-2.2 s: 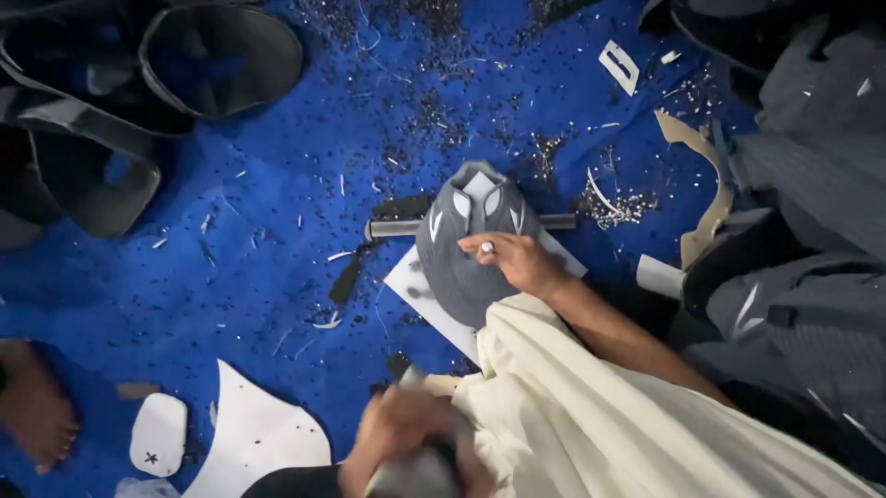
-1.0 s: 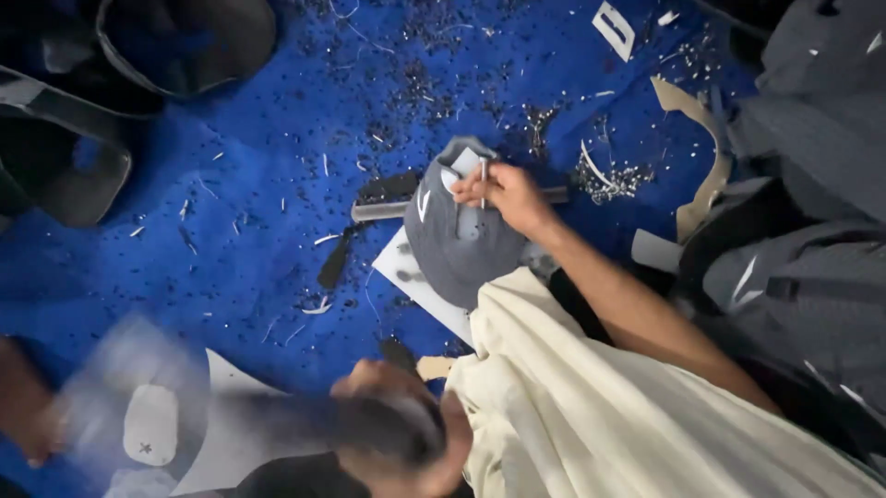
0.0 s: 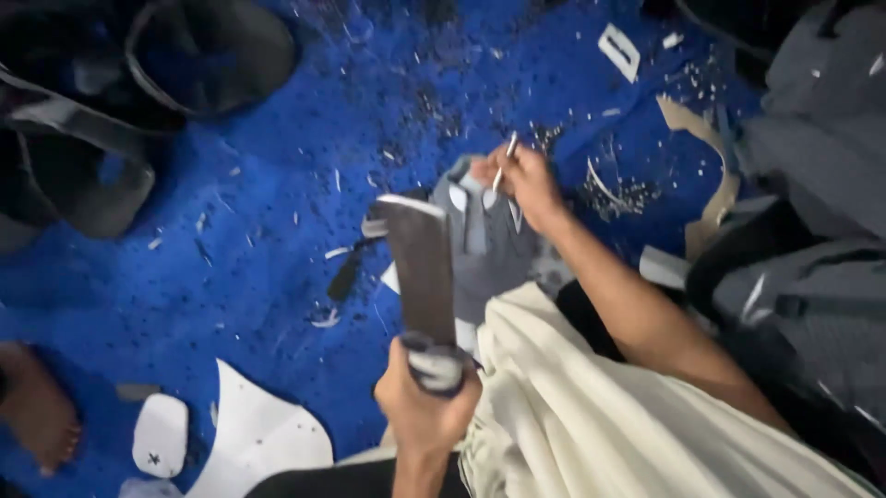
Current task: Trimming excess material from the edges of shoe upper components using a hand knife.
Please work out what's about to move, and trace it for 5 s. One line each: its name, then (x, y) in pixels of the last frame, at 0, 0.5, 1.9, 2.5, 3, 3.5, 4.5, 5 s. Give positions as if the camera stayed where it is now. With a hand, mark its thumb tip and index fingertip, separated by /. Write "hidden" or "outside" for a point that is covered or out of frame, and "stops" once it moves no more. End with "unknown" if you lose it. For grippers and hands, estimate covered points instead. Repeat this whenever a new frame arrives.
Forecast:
flat metal striking bar with wrapped handle: (424, 288) (464, 276) (434, 294) (429, 295) (430, 288) (455, 247) (451, 374) (451, 374)
small metal hole punch: (504, 163) (509, 177) hidden (473, 186) (475, 180) (502, 193) (593, 237) (621, 187)
left hand: (467, 360)/(436, 351) (481, 344)/(453, 318) (458, 353)/(428, 343) (466, 360)/(431, 354) (462, 350)/(433, 336) (472, 348)/(434, 325) (633, 186)/(610, 172) (448, 200)/(461, 184)
right hand: (500, 150)/(494, 161) (499, 172)/(495, 168) (457, 228)/(446, 222) (465, 202)/(457, 194) (461, 194)/(458, 189) (461, 193)/(458, 188) (578, 241)/(561, 238) (579, 214)/(589, 153)

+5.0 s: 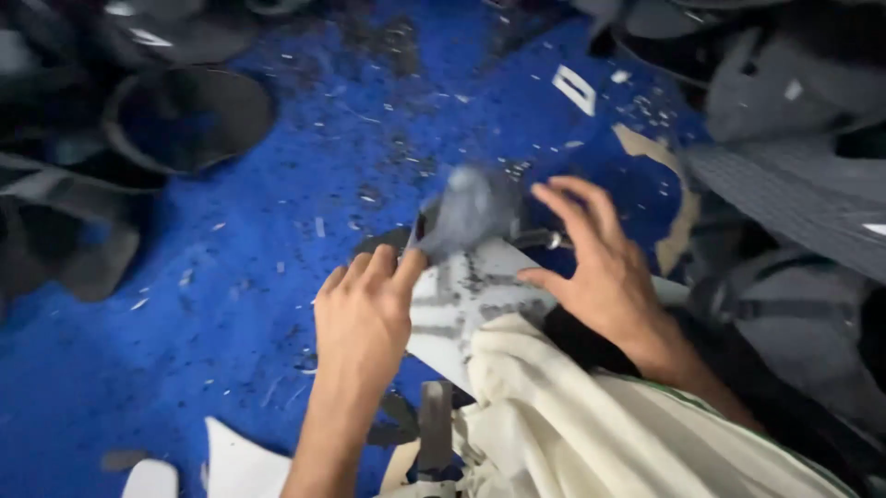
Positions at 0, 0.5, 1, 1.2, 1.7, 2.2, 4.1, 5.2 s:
flat metal striking bar with wrapped handle: (435, 440) (435, 440) (435, 440) (435, 440) (435, 440) (435, 440) hidden (389, 441)
small metal hole punch: (551, 239) (482, 284) hidden hidden hidden hidden hidden (450, 273)
gray shoe upper with white accents: (468, 210) (418, 335) (424, 276) (427, 283) (406, 291) (403, 344) (403, 344) (428, 304)
long narrow steel bar: (437, 260) (437, 260) (437, 260) (437, 260) (437, 260) (435, 253) (461, 266) (461, 266)
left hand: (391, 265)/(402, 249) (398, 325)/(386, 306) (408, 327)/(429, 289) (434, 340)/(450, 299) (456, 363)/(445, 323) (392, 282)/(353, 264) unknown
right hand: (517, 266)/(516, 211) (469, 292)/(454, 267) (509, 269)/(463, 243) (503, 314)/(472, 276) (495, 316)/(471, 292) (528, 248)/(520, 213) (566, 318)/(576, 314) (451, 286)/(444, 282)

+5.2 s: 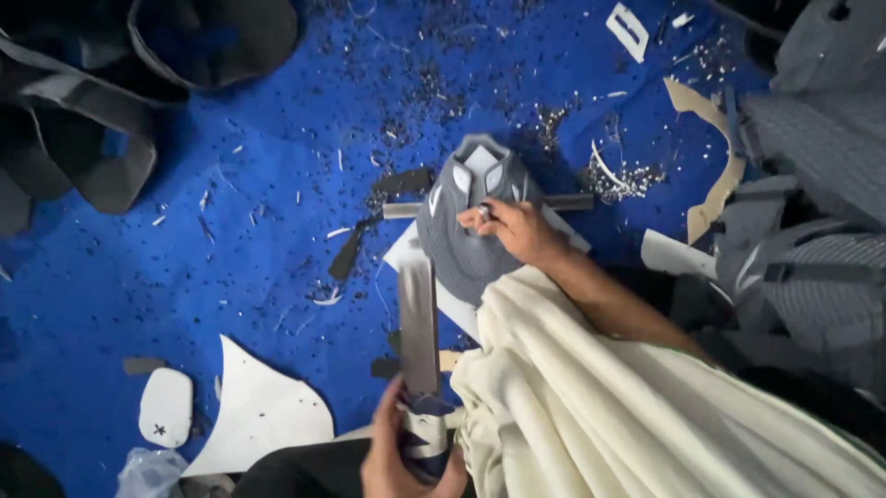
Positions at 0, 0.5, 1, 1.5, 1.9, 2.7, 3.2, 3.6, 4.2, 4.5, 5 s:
flat metal striking bar with wrapped handle: (419, 353) (456, 301) (398, 450) (399, 445) (408, 296) (406, 403) (370, 349) (445, 291) (432, 297) (432, 357) (436, 350)
small metal hole punch: (485, 213) (515, 202) (492, 212) (494, 189) (499, 171) (493, 188) (464, 212) (469, 208) (474, 204) (462, 222) (469, 217)
gray shoe upper with white accents: (475, 221) (484, 222) (479, 228) (475, 226) (484, 228) (480, 240) (483, 232) (484, 234) (488, 239) (481, 249) (486, 253)
left hand: (461, 456)/(404, 391) (482, 365)/(450, 353) (472, 418)/(417, 398) (462, 357)/(422, 351) (474, 359)/(441, 348) (470, 339)/(426, 326) (444, 406)/(406, 406) (469, 366)/(433, 343) (466, 358)/(434, 350) (450, 365)/(424, 363) (456, 354)/(429, 348)
right hand: (485, 226)/(477, 222) (498, 211)/(489, 214) (488, 214)/(484, 218) (488, 189)/(482, 194) (492, 169)/(486, 179) (494, 178)/(483, 176) (457, 219)/(449, 220) (458, 228)/(447, 225) (460, 205)/(454, 205) (464, 212)/(458, 212) (465, 204)/(458, 202)

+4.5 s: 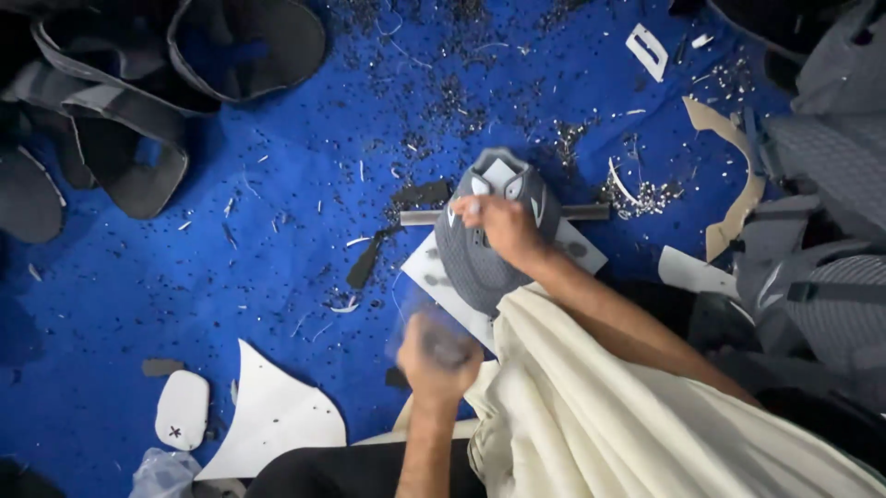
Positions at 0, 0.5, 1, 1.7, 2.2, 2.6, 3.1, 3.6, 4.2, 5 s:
flat metal striking bar with wrapped handle: (440, 343) (445, 337) (407, 401) (459, 370) (459, 370) (459, 370) (459, 370) (449, 361) (438, 351) (322, 329)
small metal hole punch: (475, 210) (483, 205) (484, 165) (647, 93) (628, 167) (560, 242) (554, 145) (548, 207) (509, 211) (513, 193)
gray shoe upper with white accents: (494, 235) (498, 239) (494, 228) (505, 176) hidden hidden hidden hidden hidden hidden
gray shoe upper with white accents: hidden hidden hidden outside (462, 190) (501, 216) (511, 167) (489, 217) (495, 222) (493, 223)
left hand: (458, 352)/(432, 349) (465, 342)/(438, 334) (463, 328)/(419, 320) (466, 178)/(431, 167) (482, 279)/(382, 246) (457, 245)/(428, 196) (465, 196)/(489, 166) (481, 319)/(496, 280) (452, 438)/(407, 370) (439, 388)/(407, 368)
right hand: (478, 199)/(472, 200) (479, 191)/(472, 189) (478, 165)/(475, 163) (626, 80)/(621, 74) (632, 156)/(630, 166) (542, 244)/(527, 255) (549, 152)/(530, 120) (540, 234)/(524, 209) (504, 218)/(502, 222) (505, 190)/(501, 202)

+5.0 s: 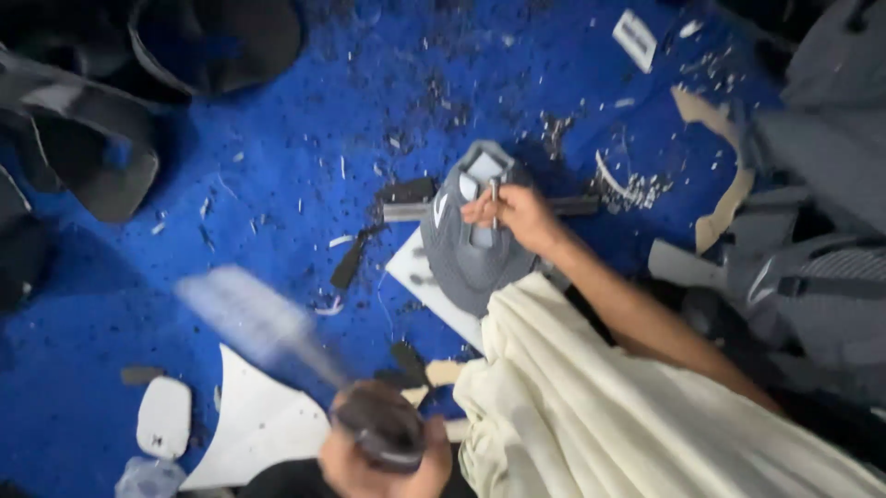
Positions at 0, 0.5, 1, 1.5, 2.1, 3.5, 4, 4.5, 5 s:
flat metal striking bar with wrapped handle: (298, 353) (434, 277) (455, 283) (462, 278) (472, 242) (441, 288) (445, 282) (441, 271) (387, 414)
small metal hole punch: (494, 201) (505, 176) (502, 188) (505, 186) hidden hidden hidden hidden (473, 191)
left hand: (424, 404)/(392, 384) (472, 351)/(445, 343) (483, 342)/(451, 335) (481, 337)/(455, 329) (477, 330)/(448, 323) (466, 349)/(434, 339) (469, 340)/(438, 334) (464, 332)/(435, 322) (452, 335)/(414, 320)
right hand: (486, 198)/(482, 210) (500, 199)/(490, 193) (489, 196)/(482, 191) (494, 182)/(482, 179) (495, 182)/(481, 170) (467, 215)/(453, 214) (459, 204)/(450, 204) (467, 192)/(453, 190) (472, 181)/(462, 179)

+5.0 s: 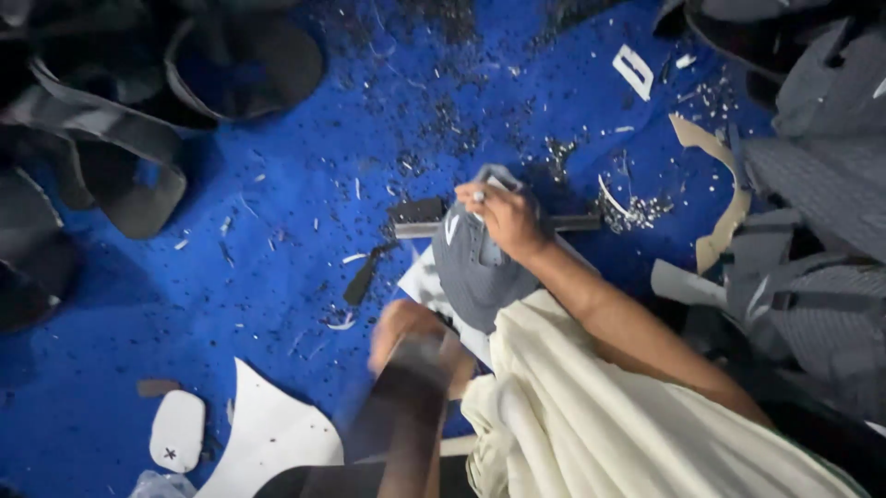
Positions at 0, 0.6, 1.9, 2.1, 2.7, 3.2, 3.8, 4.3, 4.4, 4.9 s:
flat metal striking bar with wrapped handle: (395, 408) (450, 372) (450, 372) (450, 372) (450, 372) (438, 380) (444, 354) (482, 314) (463, 313) (510, 283)
small metal hole punch: (479, 198) (696, 192) hidden hidden hidden (564, 192) (503, 208) (514, 225) (520, 178) hidden
gray shoe upper with white accents: (485, 252) (497, 231) hidden hidden hidden hidden hidden hidden hidden hidden
gray shoe upper with white accents: hidden outside (491, 145) (496, 226) (487, 212) (496, 240) (485, 233) (486, 234) (486, 227) (490, 241)
left hand: (458, 336)/(420, 321) (455, 264)/(418, 243) (453, 180)/(470, 151) (455, 277)/(485, 248) (486, 302)/(491, 268) (429, 413)/(410, 394) (471, 448)/(421, 387) (494, 370)/(467, 360) (488, 375)/(459, 368) (499, 355)/(469, 342)
right hand: (478, 188)/(468, 186) (691, 197)/(680, 179) (525, 161)/(514, 115) (540, 237)/(514, 211) (525, 264)/(512, 232) (551, 195)/(542, 186) (496, 221)/(497, 220) (504, 226)/(491, 218) (509, 191)/(506, 200) (508, 234)/(494, 226)

